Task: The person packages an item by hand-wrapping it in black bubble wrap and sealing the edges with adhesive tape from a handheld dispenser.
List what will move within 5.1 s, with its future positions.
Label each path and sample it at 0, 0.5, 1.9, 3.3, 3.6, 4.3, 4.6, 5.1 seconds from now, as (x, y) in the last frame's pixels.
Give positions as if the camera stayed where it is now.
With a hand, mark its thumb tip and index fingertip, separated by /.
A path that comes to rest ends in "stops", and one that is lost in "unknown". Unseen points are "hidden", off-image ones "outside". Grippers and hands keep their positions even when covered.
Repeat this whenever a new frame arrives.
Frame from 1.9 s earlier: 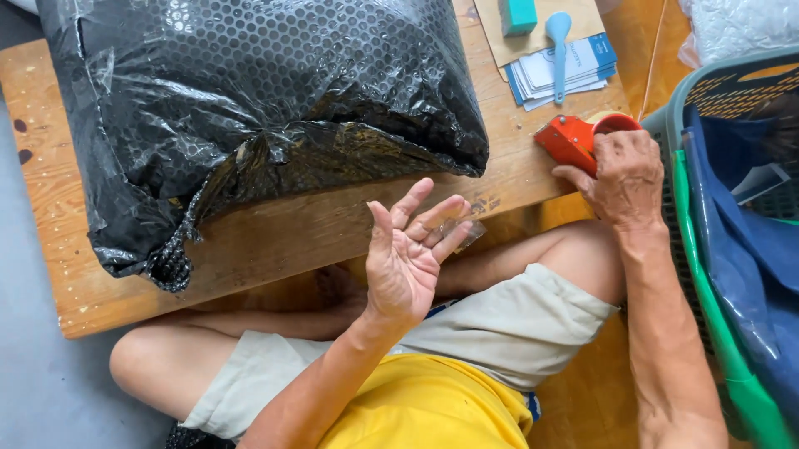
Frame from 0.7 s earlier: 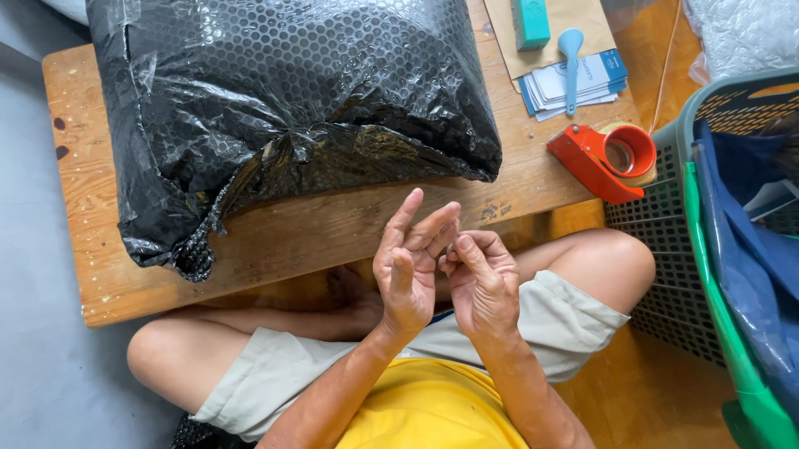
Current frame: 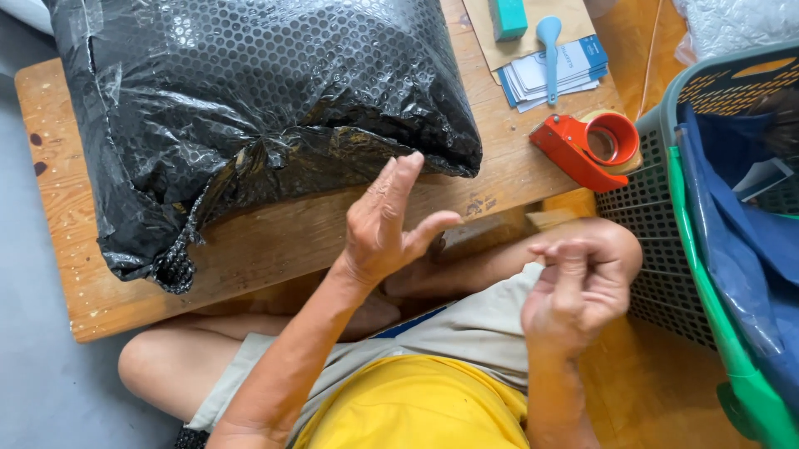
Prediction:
black bubble-wrapped package: (256, 92) (252, 86) (252, 91) (257, 74) stops
strip of clear tape: (552, 224) (557, 112) (477, 189) (468, 147) (464, 145) (464, 145) (468, 141) (459, 148)
left hand: (460, 215)/(420, 159) (444, 155)/(457, 144) (447, 145)/(442, 147) (448, 143)/(442, 134) (448, 141)/(448, 117) (448, 139)/(449, 114) (454, 136)/(454, 113) (445, 125)/(450, 93)
right hand: (576, 240)/(574, 247) (482, 161)/(547, 127) (473, 178)/(480, 175) (455, 159)/(483, 126) (458, 149)/(480, 130) (457, 157)/(471, 129) (465, 144)/(469, 129) (464, 139)/(462, 139)

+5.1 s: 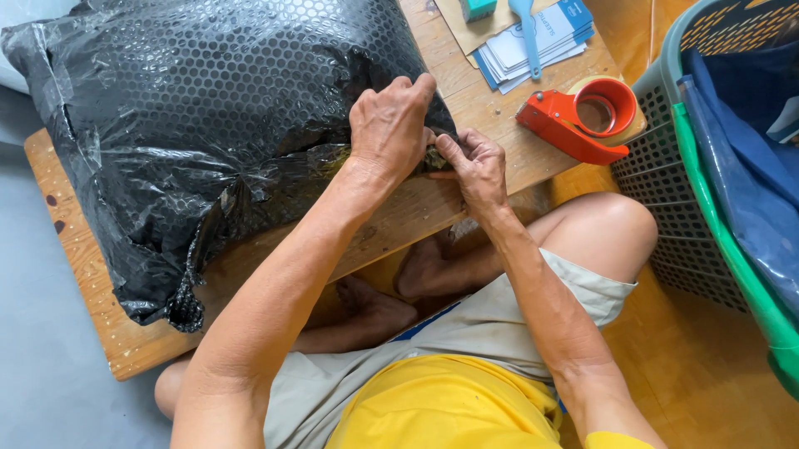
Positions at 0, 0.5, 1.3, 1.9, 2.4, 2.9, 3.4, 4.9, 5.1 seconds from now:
black bubble-wrapped package: (225, 110) (219, 111) (217, 109) (219, 110) (218, 111) (220, 112) (223, 114) (214, 119) (212, 122)
left hand: (420, 128)/(417, 95) (428, 93)/(411, 98) (427, 147)/(416, 120) (425, 147)/(415, 119) (421, 149)/(416, 119) (398, 143)/(413, 115) (418, 154)/(413, 116) (391, 128)/(393, 117) (384, 134)/(387, 131)
right hand: (439, 142)/(439, 140) (432, 132)/(440, 129) (461, 131)/(452, 141) (439, 136)/(440, 150) (424, 129)/(430, 134) (421, 170)/(425, 150) (433, 165)/(427, 152) (539, 132)/(577, 115) (539, 130)/(577, 116)

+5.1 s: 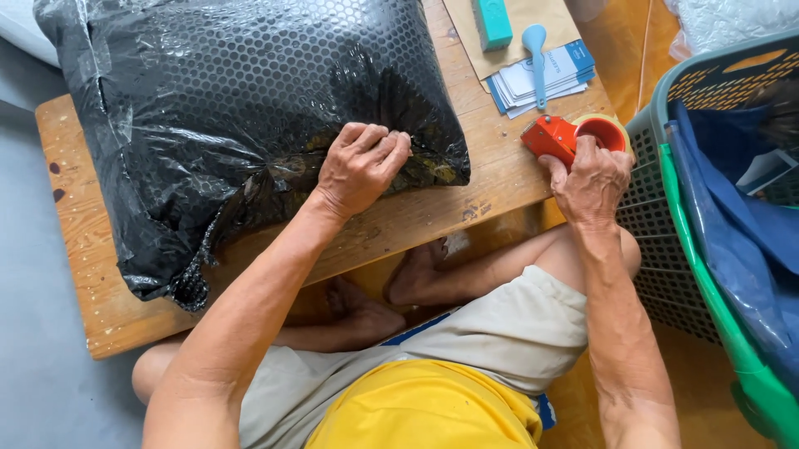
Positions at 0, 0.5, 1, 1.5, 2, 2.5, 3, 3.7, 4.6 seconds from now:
red tape dispenser: (574, 141) (490, 260) (428, 311) (417, 320) (413, 326) (419, 332) (418, 325) (435, 314) (546, 182)
black bubble-wrapped package: (250, 106) (238, 164) stops
strip of clear tape: hidden hidden hidden hidden (393, 284) (385, 275) (387, 278) hidden (406, 255)
left hand: (405, 140)/(407, 138) (407, 228)/(423, 198) (366, 266)/(388, 243) (395, 278)/(399, 265) (382, 278)/(375, 259) (381, 260)/(364, 239) (379, 264)/(357, 240) (442, 344)/(468, 333) (324, 255)/(369, 218)
right hand: (540, 158)/(576, 148) (493, 266)/(492, 253) (425, 321)/(431, 315) (412, 334)/(424, 322) (403, 357)/(422, 332) (407, 360)/(426, 342) (409, 350)/(432, 337) (429, 341)/(430, 330) (497, 218)/(508, 196)

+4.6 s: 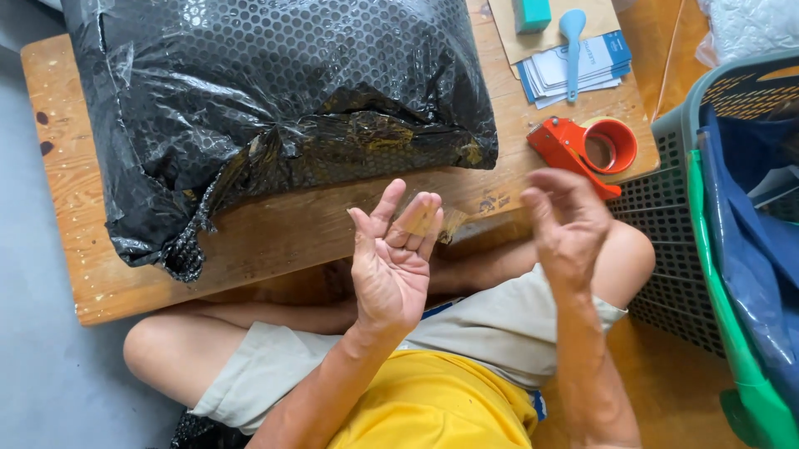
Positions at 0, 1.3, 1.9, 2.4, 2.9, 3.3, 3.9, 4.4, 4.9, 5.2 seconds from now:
strip of clear tape: (431, 222) (476, 212) (380, 135) (366, 130) (362, 119) (359, 117) (360, 112) (357, 114) (370, 113) (377, 116)
left hand: (348, 214)/(395, 182) (349, 146)/(345, 120) (316, 118)/(330, 94) (335, 128)/(305, 76) (329, 111)/(292, 73) (333, 110)/(300, 82) (341, 112)/(297, 76) (335, 106)/(319, 73) (347, 95)/(317, 75) (359, 99)/(320, 77)
right hand: (524, 193)/(537, 171) (500, 221)/(518, 208) (407, 140)/(413, 136) (397, 133)/(398, 129) (384, 128)/(387, 122) (382, 123)/(386, 121) (383, 113)/(426, 92) (375, 108)/(384, 70) (387, 98)/(419, 42) (394, 102)/(421, 44)

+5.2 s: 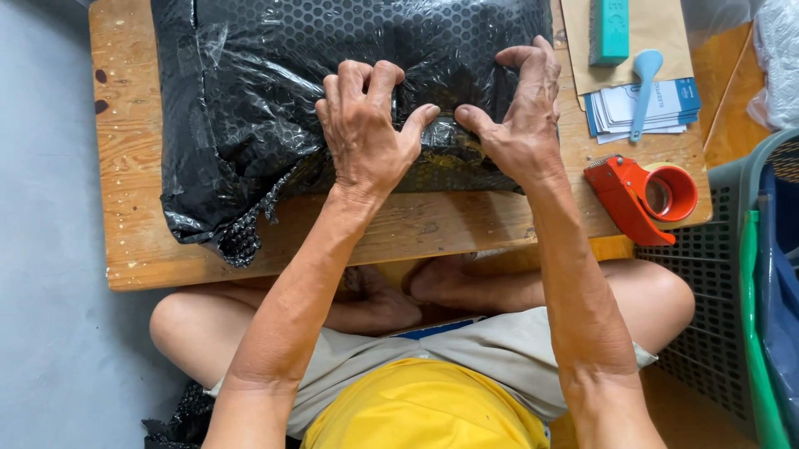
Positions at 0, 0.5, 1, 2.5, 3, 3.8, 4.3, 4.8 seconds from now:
black bubble-wrapped package: (350, 87) (350, 87) (352, 88) (355, 78) (352, 53) (359, 38) stops
left hand: (430, 105)/(401, 79) (430, 108)/(401, 82) (403, 98)/(397, 83) (423, 115)/(395, 77) (421, 98)/(388, 75) (503, 158)/(517, 90) (495, 146)/(499, 121) (500, 126)/(486, 132)
right hand: (463, 112)/(503, 60) (468, 127)/(493, 69) (467, 113)/(496, 68) (449, 116)/(490, 62) (426, 103)/(489, 58) (559, 97)/(548, 63) (508, 150)/(520, 131) (502, 130)/(511, 125)

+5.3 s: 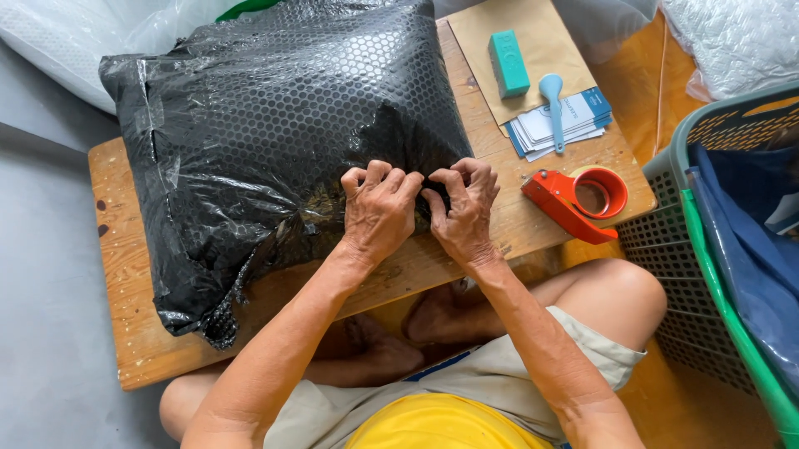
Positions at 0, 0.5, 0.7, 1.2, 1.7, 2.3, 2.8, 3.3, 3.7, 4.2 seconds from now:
red tape dispenser: (574, 202) (574, 202) (574, 202) (552, 260) (455, 344) (436, 357) (436, 361) (443, 358) (447, 338) (573, 221)
black bubble-wrapped package: (285, 142) (283, 144) (283, 143) (281, 157) (280, 198) stops
strip of clear tape: hidden hidden hidden hidden hidden hidden (411, 319) (422, 319) (432, 315) (446, 309)
left hand: (409, 184)/(419, 181) (411, 176)/(425, 141) (418, 178)/(422, 140) (447, 211)/(413, 144) (384, 299)/(406, 268) (396, 300)/(402, 295) (405, 305)/(388, 287) (429, 329)/(409, 294) (452, 387)/(477, 364) (411, 305)/(407, 260)
right hand: (423, 184)/(433, 178) (421, 192)/(450, 137) (504, 184)/(551, 158) (552, 267)/(558, 276) (462, 346)/(456, 355) (423, 397)/(435, 372) (424, 400)/(439, 378) (421, 384)/(437, 375) (454, 367)/(464, 364) (537, 238)/(581, 236)

